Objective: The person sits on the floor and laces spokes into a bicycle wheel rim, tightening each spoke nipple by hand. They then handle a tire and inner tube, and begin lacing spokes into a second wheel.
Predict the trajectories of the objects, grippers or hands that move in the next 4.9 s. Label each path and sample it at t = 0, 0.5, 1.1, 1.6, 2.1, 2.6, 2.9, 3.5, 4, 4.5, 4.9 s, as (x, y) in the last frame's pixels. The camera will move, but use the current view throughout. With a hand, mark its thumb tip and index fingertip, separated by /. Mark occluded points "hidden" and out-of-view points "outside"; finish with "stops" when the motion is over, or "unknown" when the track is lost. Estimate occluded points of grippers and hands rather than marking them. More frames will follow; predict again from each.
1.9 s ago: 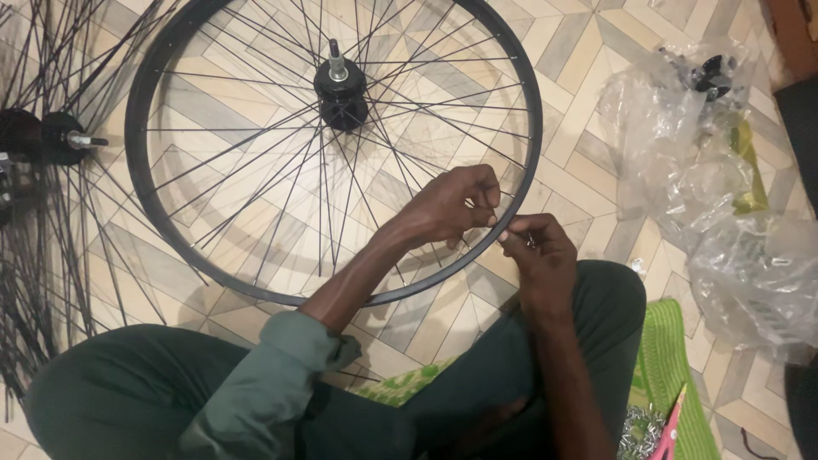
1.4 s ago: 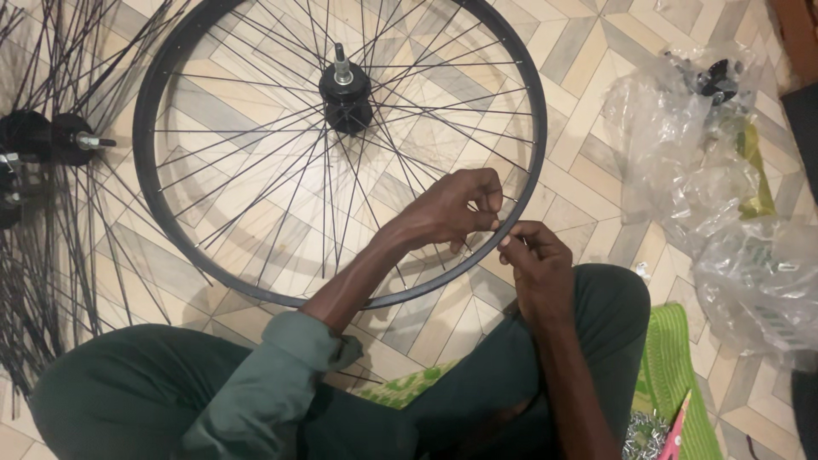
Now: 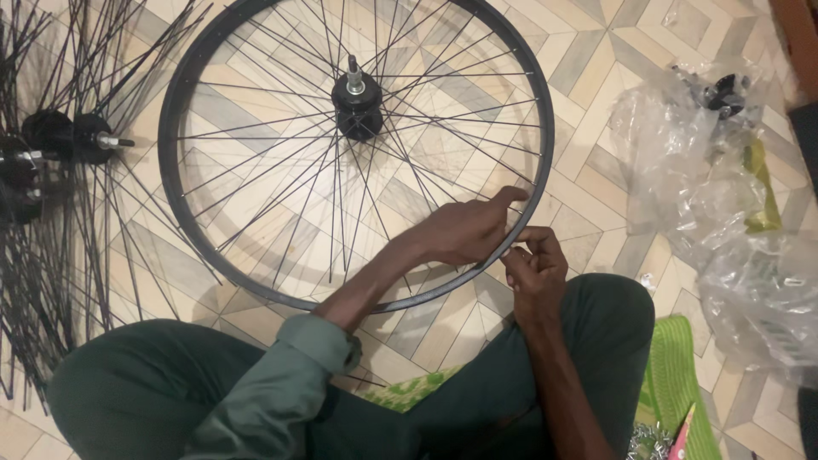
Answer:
black spoked bicycle wheel: (358, 112) (371, 101) (364, 107) (369, 98) (406, 48) (420, 33) (417, 27) (395, 30) (380, 34) (363, 45) (361, 51)
handful of silver spoke nipples: hidden hidden hidden (524, 235) (575, 233) (606, 221) (613, 223) (613, 218) (594, 226) (575, 231) (564, 233)
left hand: (507, 236)/(518, 193) (524, 223)/(529, 182) (509, 239)/(518, 188) (510, 243)/(499, 216) (586, 197)/(551, 155) (608, 154)/(601, 161) (589, 162)/(588, 160) (567, 180)/(560, 168) (544, 190)/(543, 176) (534, 200)/(527, 189) (536, 205)/(537, 190)
right hand: (505, 248)/(515, 241) (523, 241)/(531, 231) (512, 242)/(518, 235) (537, 215)/(527, 204) (596, 222)/(577, 216) (619, 208)/(607, 194) (631, 202)/(622, 191) (577, 205)/(585, 198) (558, 216)/(567, 211) (540, 224)/(553, 221) (537, 228)/(550, 217)

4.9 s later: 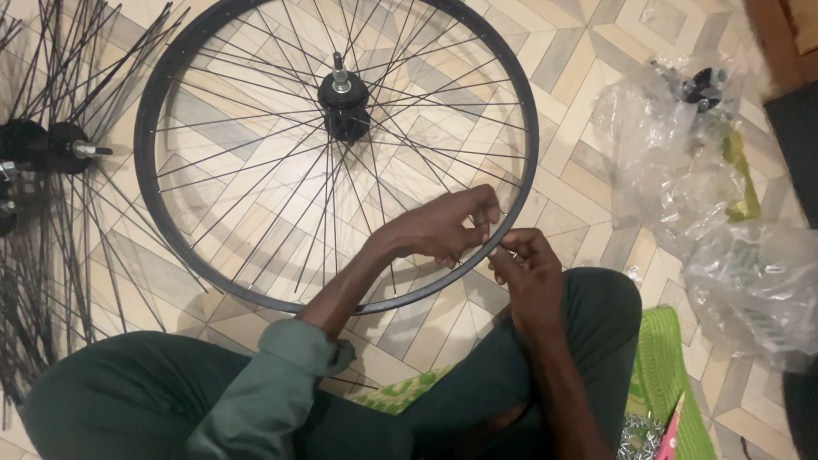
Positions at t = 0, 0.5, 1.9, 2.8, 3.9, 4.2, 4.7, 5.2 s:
black spoked bicycle wheel: (344, 114) (360, 129) (371, 151) (365, 163) (358, 161) stops
handful of silver spoke nipples: (514, 256) (513, 263) (513, 274) (506, 281) (489, 307) (484, 315) (503, 293) (514, 268)
left hand: (487, 237)/(488, 224) (491, 233)/(505, 210) (492, 257)/(509, 216) (478, 233)/(492, 205) (354, 194)/(352, 194) (353, 194)/(348, 191) (386, 190)/(377, 182) (401, 198)/(396, 195)
right hand: (492, 252)/(503, 242) (520, 263)/(516, 249) (524, 275)/(516, 260) (525, 275)/(511, 267) (491, 291)/(482, 293) (483, 290)/(476, 294) (499, 270)/(495, 273) (511, 246)/(508, 247)

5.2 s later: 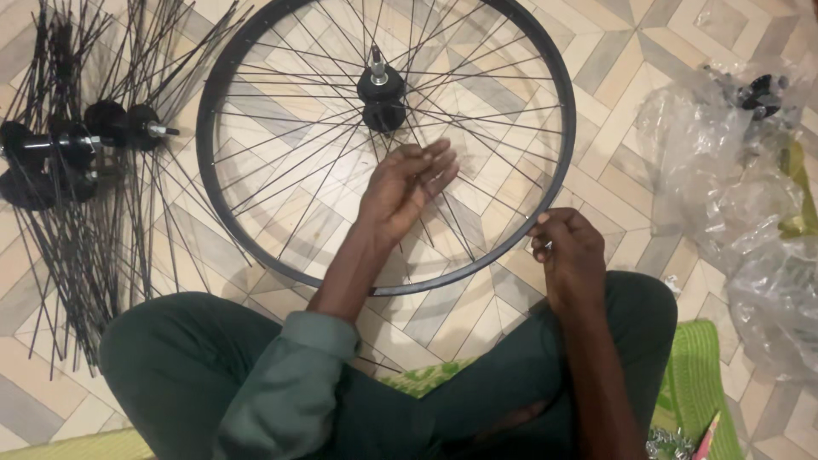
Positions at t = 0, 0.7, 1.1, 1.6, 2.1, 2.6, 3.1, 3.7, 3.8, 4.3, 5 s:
black spoked bicycle wheel: (383, 109) (372, 121) (369, 124) (366, 117) (362, 124) (363, 124) (362, 120) (364, 118) (364, 116) (365, 112) (363, 105)
handful of silver spoke nipples: (547, 245) (530, 249) (527, 250) (528, 245) (523, 254) (518, 263) (520, 253) (523, 246) (524, 246) (541, 241) (531, 241)
left hand: (427, 158)/(422, 154) (455, 226)/(439, 216) (463, 201)/(448, 150) (456, 171)/(453, 172) (447, 173)/(455, 154) (458, 192)/(435, 182) (481, 228)/(491, 214) (486, 233)/(498, 222) (497, 219)/(500, 215) (499, 206)/(499, 197) (500, 203)/(497, 193)
right hand: (546, 221)/(542, 222) (526, 223)/(525, 224) (523, 223)/(520, 224) (522, 218)/(525, 212) (547, 222)/(551, 189) (512, 234)/(512, 234) (523, 224)/(514, 224) (526, 225)/(521, 213) (526, 224)/(522, 212) (512, 224)/(523, 220) (508, 221)/(519, 221)

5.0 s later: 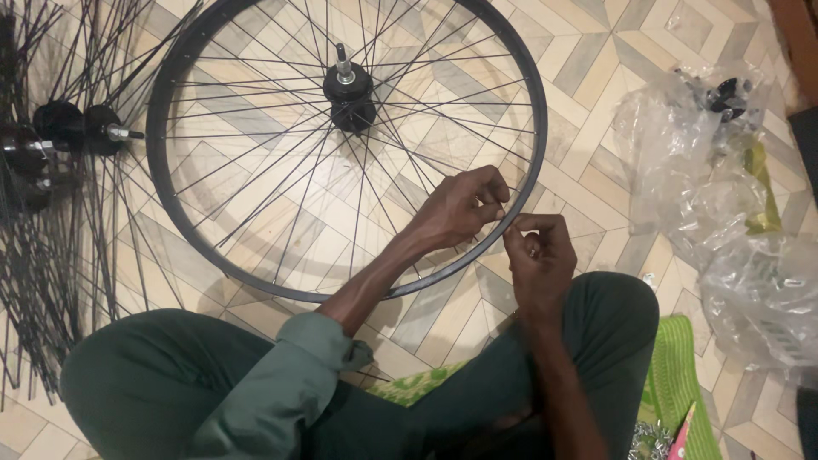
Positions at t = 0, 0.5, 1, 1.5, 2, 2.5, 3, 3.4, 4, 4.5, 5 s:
black spoked bicycle wheel: (350, 105) (349, 107) (362, 111) (359, 113) (358, 114) (358, 114) (356, 113) (356, 113) (360, 123) (359, 118) (357, 114)
handful of silver spoke nipples: (536, 252) hidden hidden hidden hidden hidden hidden hidden (538, 249) (519, 272) (526, 262)
left hand: (502, 212)/(499, 200) (496, 214)/(494, 202) (517, 228)/(519, 198) (500, 230)/(516, 184) (508, 216)/(525, 178) (503, 216)/(511, 181) (504, 223)/(512, 180) (502, 219)/(512, 183) (514, 260)/(491, 218) (499, 216)/(504, 210) (494, 209)/(506, 205)
right hand: (510, 230)/(522, 230) (508, 234)/(523, 223) (517, 241)/(531, 228) (513, 251)/(525, 229) (508, 244)/(519, 228) (509, 248)/(520, 229) (513, 242)/(518, 228) (511, 242)/(515, 229) (555, 221)/(539, 217) (525, 254)/(526, 247) (536, 241)/(534, 232)

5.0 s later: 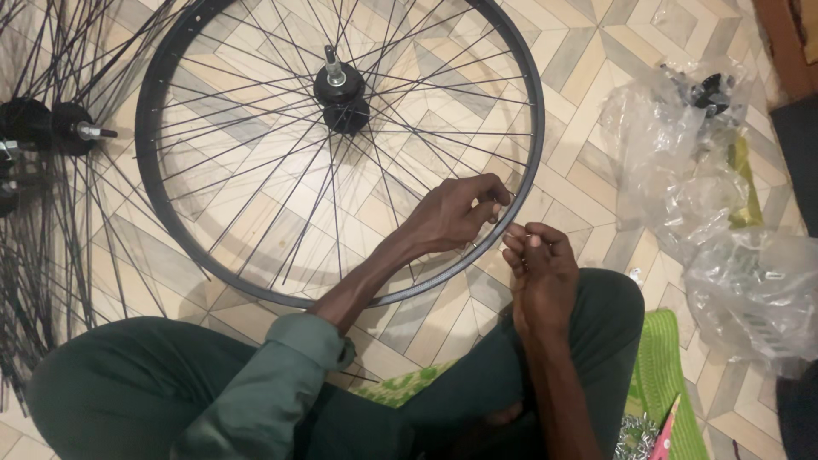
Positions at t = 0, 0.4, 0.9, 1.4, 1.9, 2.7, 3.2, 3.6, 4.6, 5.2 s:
black spoked bicycle wheel: (343, 105) (340, 104) (341, 103) (342, 104) (343, 105) (344, 106) (346, 107) (347, 107) (352, 130) (352, 120)
handful of silver spoke nipples: (523, 261) (533, 248) (528, 247) (523, 245) (519, 244) (511, 253) (514, 254) (513, 255) (522, 285) (510, 279)
left hand: (489, 206)/(502, 201) (496, 213)/(500, 199) (492, 217)/(496, 205) (498, 213)/(496, 201) (493, 215)/(499, 198) (490, 218)/(508, 177) (496, 214)/(511, 175) (493, 219)/(511, 174) (370, 172)/(368, 152) (382, 168)/(360, 126)
right hand: (533, 238)/(531, 229) (505, 233)/(513, 224) (501, 236)/(509, 232) (500, 235)/(506, 227) (498, 243)/(507, 230) (547, 245)/(521, 238) (556, 242)/(525, 242) (549, 244)/(522, 244) (511, 283)/(508, 268) (488, 271)/(484, 268)

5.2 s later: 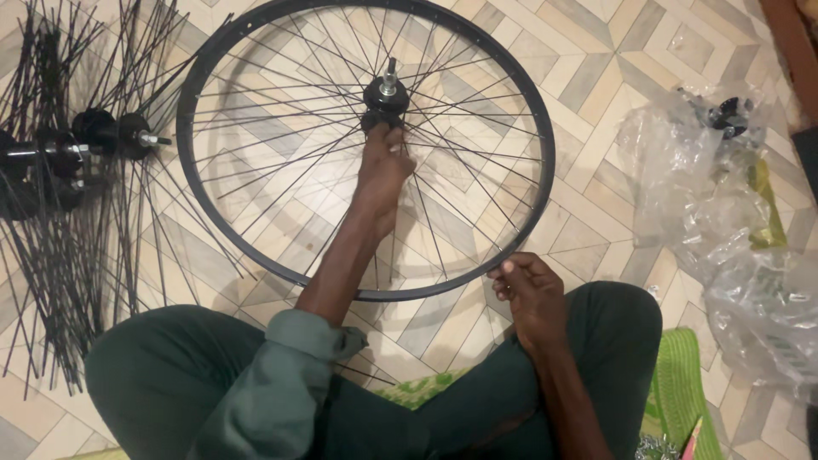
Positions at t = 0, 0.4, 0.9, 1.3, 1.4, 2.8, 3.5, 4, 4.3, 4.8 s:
handful of silver spoke nipples: (530, 274) (523, 270) (534, 247) hidden hidden hidden hidden hidden (536, 244) (553, 243)
left hand: (407, 162)/(388, 122) (432, 166)/(432, 143) (494, 203)/(498, 191) (512, 213)/(516, 209) (509, 205)/(516, 199) (506, 194)/(515, 182) (509, 198)/(512, 186) (516, 213)/(517, 192) (512, 206)/(515, 183) (535, 200)/(545, 173)
right hand: (508, 266)/(504, 263) (527, 244)/(523, 243) (538, 225)/(535, 223) (546, 213)/(543, 206) (549, 215)/(545, 203) (526, 221)/(534, 215) (525, 216)/(532, 213) (536, 229)/(533, 214) (564, 217)/(539, 215) (596, 217)/(558, 233)

